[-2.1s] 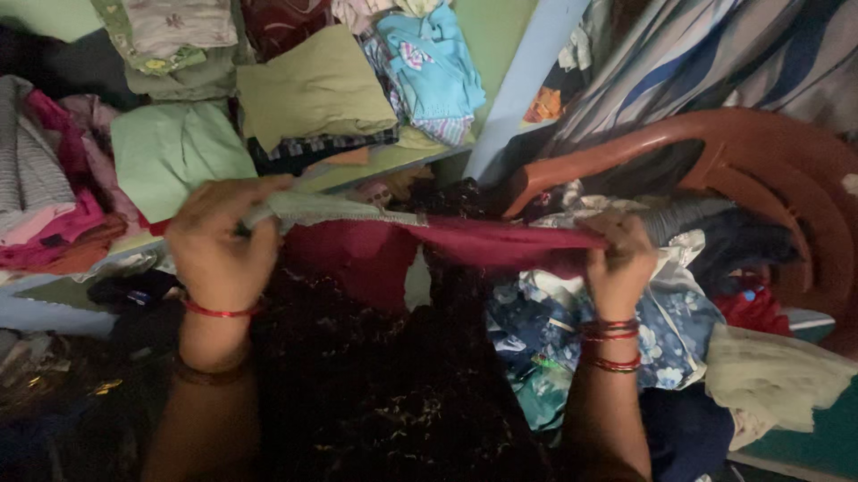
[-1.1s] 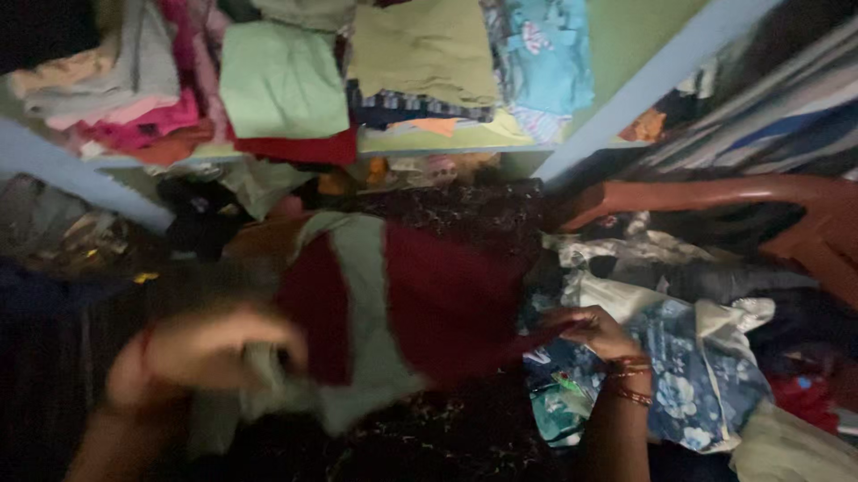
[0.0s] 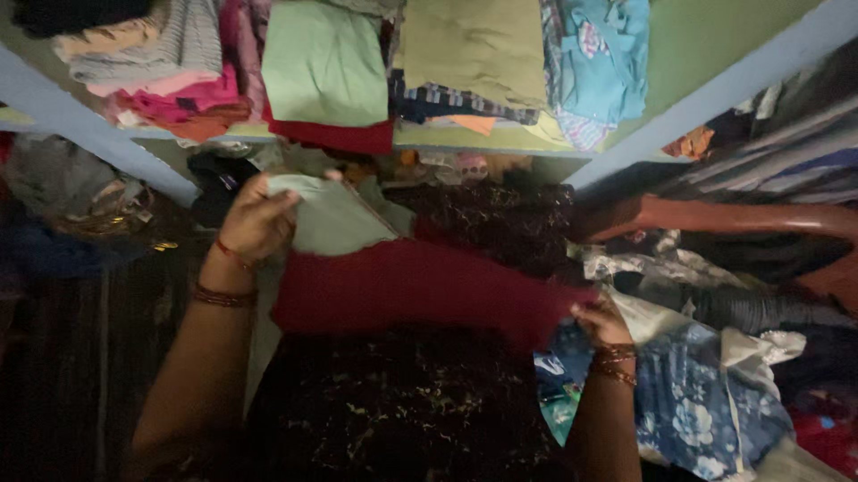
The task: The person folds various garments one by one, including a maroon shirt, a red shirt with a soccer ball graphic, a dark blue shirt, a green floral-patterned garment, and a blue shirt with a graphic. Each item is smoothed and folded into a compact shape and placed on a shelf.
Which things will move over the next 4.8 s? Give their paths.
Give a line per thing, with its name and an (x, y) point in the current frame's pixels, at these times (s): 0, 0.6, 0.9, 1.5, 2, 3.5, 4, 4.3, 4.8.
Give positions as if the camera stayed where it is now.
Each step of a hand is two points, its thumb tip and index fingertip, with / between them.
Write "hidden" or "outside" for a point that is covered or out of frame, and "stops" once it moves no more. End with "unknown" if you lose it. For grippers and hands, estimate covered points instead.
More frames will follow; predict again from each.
maroon and grey shirt: (409, 278) (401, 272) (401, 288) (400, 280) (413, 273) (424, 263) (482, 204) (478, 157) (434, 251)
left hand: (298, 199)/(313, 189) (347, 188)/(350, 186) (346, 197)/(352, 192) (337, 181)/(330, 176) (352, 175)/(353, 168) (346, 183)/(350, 163) (359, 162)/(345, 82) (358, 125)/(338, 87) (346, 299)/(362, 277)
right hand: (572, 301)/(569, 297) (528, 300)/(525, 291) (537, 299)/(540, 294) (527, 291)/(523, 286) (551, 274)/(549, 269) (625, 296)/(620, 290) (692, 220)/(695, 212) (685, 221)/(689, 214) (557, 293)/(553, 289)

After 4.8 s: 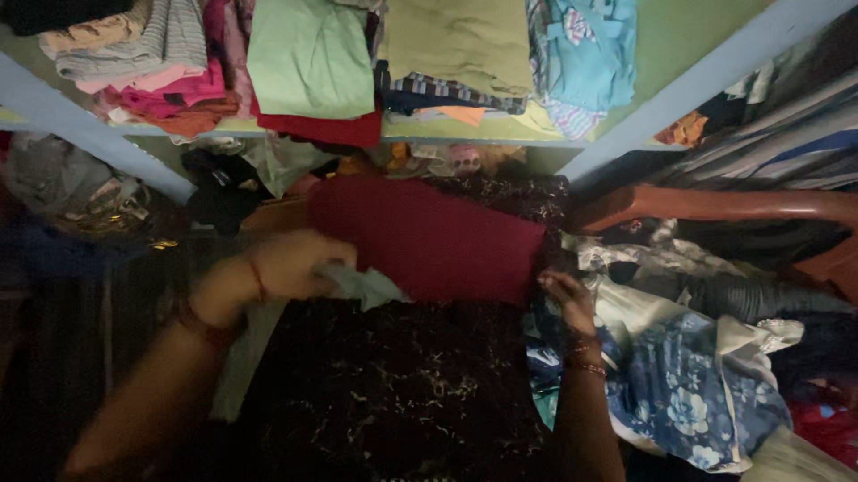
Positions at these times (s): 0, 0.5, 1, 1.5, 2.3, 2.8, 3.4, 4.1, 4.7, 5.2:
maroon and grey shirt: (422, 244) (421, 234) (426, 240) (422, 242) (402, 232) (407, 237) (362, 222) (368, 233) (358, 226) (335, 153)
left hand: (332, 293)/(348, 271) (353, 220)/(359, 191) (372, 234)/(344, 181) (343, 216)/(315, 210) (338, 212)/(331, 192) (335, 212)/(333, 205) (301, 196)/(336, 191) (336, 224)/(332, 195) (326, 218)/(326, 203) (278, 145)/(307, 130)
right hand: (550, 281)/(546, 277) (464, 242)/(466, 226) (440, 267)/(453, 225) (529, 288)/(527, 285) (461, 294)/(469, 249) (495, 269)/(496, 259) (307, 308)/(299, 252) (330, 250)/(332, 201) (470, 202)/(472, 201) (488, 210)/(487, 210)

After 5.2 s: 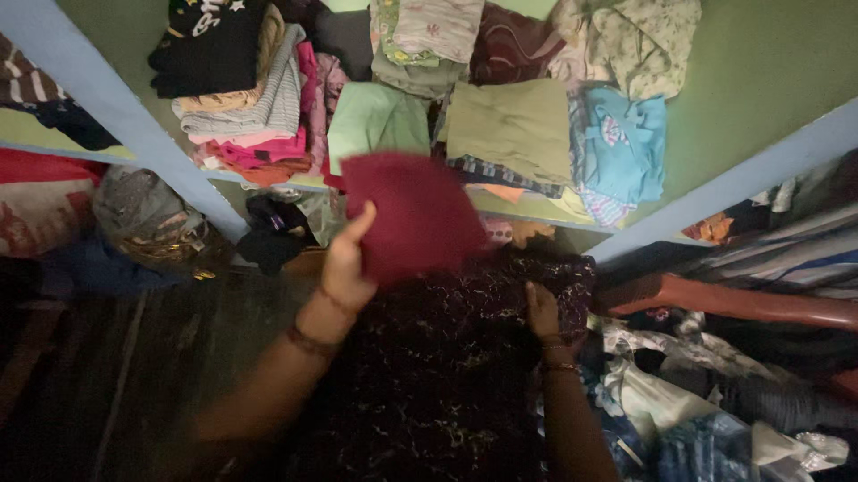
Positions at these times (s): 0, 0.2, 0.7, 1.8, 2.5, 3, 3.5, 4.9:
maroon and grey shirt: (413, 217) (361, 88) (366, 122) (384, 121) (392, 118) (382, 129) (388, 134) hidden
left hand: (369, 205)/(392, 194) (345, 131)/(351, 113) (363, 136)/(370, 128) (391, 147)/(401, 139) (426, 120)/(425, 106) (422, 144)/(408, 108) (426, 151)/(413, 112) (525, 231)/(527, 226)
right hand: (529, 282)/(527, 282) (529, 282)/(525, 280) (530, 281)/(527, 281) (530, 283)/(529, 284) (533, 287)/(530, 287) (532, 286)/(531, 284) (535, 291)/(531, 288) outside

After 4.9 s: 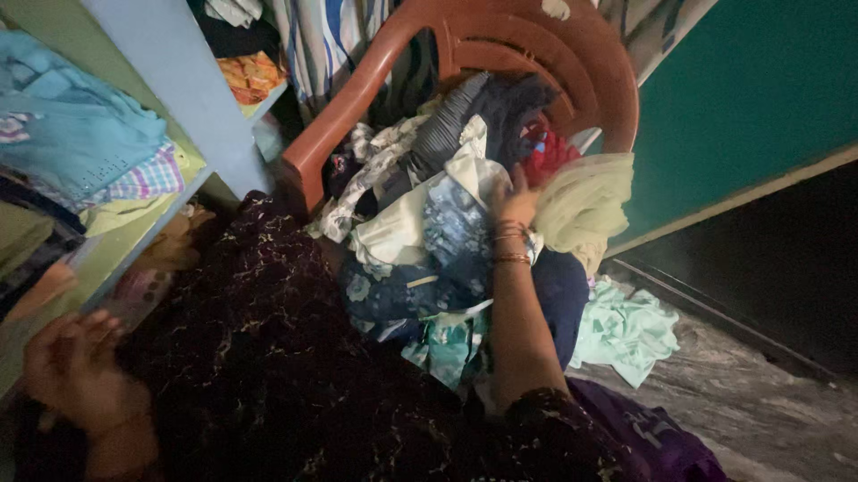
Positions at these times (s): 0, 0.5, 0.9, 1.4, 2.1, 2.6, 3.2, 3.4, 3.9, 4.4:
red soccer ball shirt: (544, 153) (537, 144) (95, 307) (161, 344) (72, 391) (124, 423) (122, 438) (157, 410) (152, 416) outside
left hand: (81, 327)/(76, 321) (156, 297)/(167, 289) (100, 315)/(96, 301) (232, 401)/(190, 351) outside outside outside outside outside outside
right hand: (495, 176)/(517, 166) (513, 171)/(494, 143) (264, 380)/(250, 375) (269, 287)/(266, 280) (359, 206)/(352, 220) (285, 208)/(271, 215) (208, 332)/(191, 325) (245, 322)/(225, 310) (332, 278)/(307, 277) (417, 333)/(395, 334)

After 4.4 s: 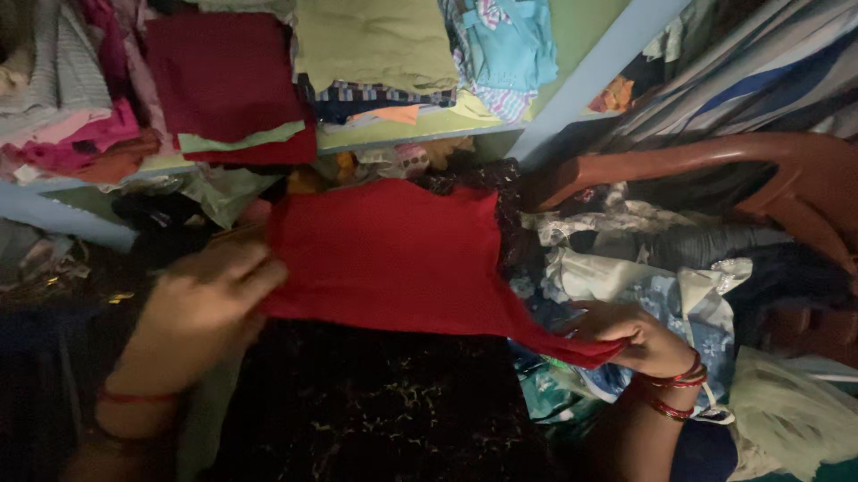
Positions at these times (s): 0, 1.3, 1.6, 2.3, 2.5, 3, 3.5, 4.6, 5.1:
red soccer ball shirt: (389, 261) (375, 243) (410, 168) (408, 304) (379, 289) (375, 262) (373, 265) (370, 251) (411, 212)
left hand: (253, 301)/(277, 272) (191, 285)/(197, 286) (209, 76)/(203, 75) (239, 380)/(249, 369) (256, 325)/(259, 319) (262, 209)/(259, 204) (283, 227)/(272, 214) (287, 241)/(293, 216) (303, 230)/(290, 187)
right hand: (594, 362)/(583, 346) (654, 287)/(652, 269) (658, 138)/(655, 131) (664, 381)/(650, 367) (588, 312)/(572, 299) (483, 199)/(483, 194) (488, 221)/(485, 201) (492, 278)/(480, 281) (540, 194)/(550, 167)

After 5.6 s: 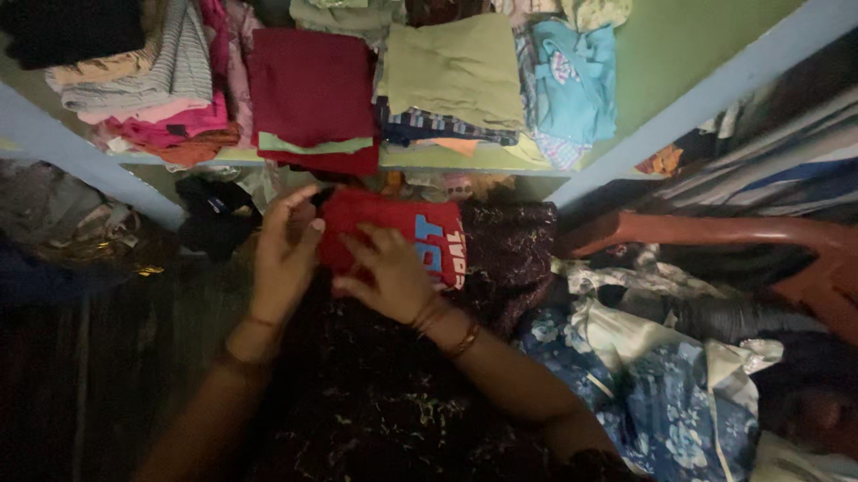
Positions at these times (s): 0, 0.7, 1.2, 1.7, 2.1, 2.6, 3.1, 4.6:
red soccer ball shirt: (395, 241) (398, 241) (397, 245) (401, 244) (402, 257) (451, 96) (453, 66) (432, 74)
left hand: (328, 225)/(323, 194) outside outside (362, 243)/(352, 209) (363, 258)/(359, 242) (373, 106)/(364, 71) (415, 43)/(424, 12) (502, 268)/(523, 241)
right hand: (338, 284)/(352, 222) (391, 293)/(390, 234) (472, 251)/(483, 213) (454, 262)/(458, 227) (466, 264)/(462, 251) (535, 131)/(553, 83) (493, 56)/(507, 22) (493, 333)/(508, 311)

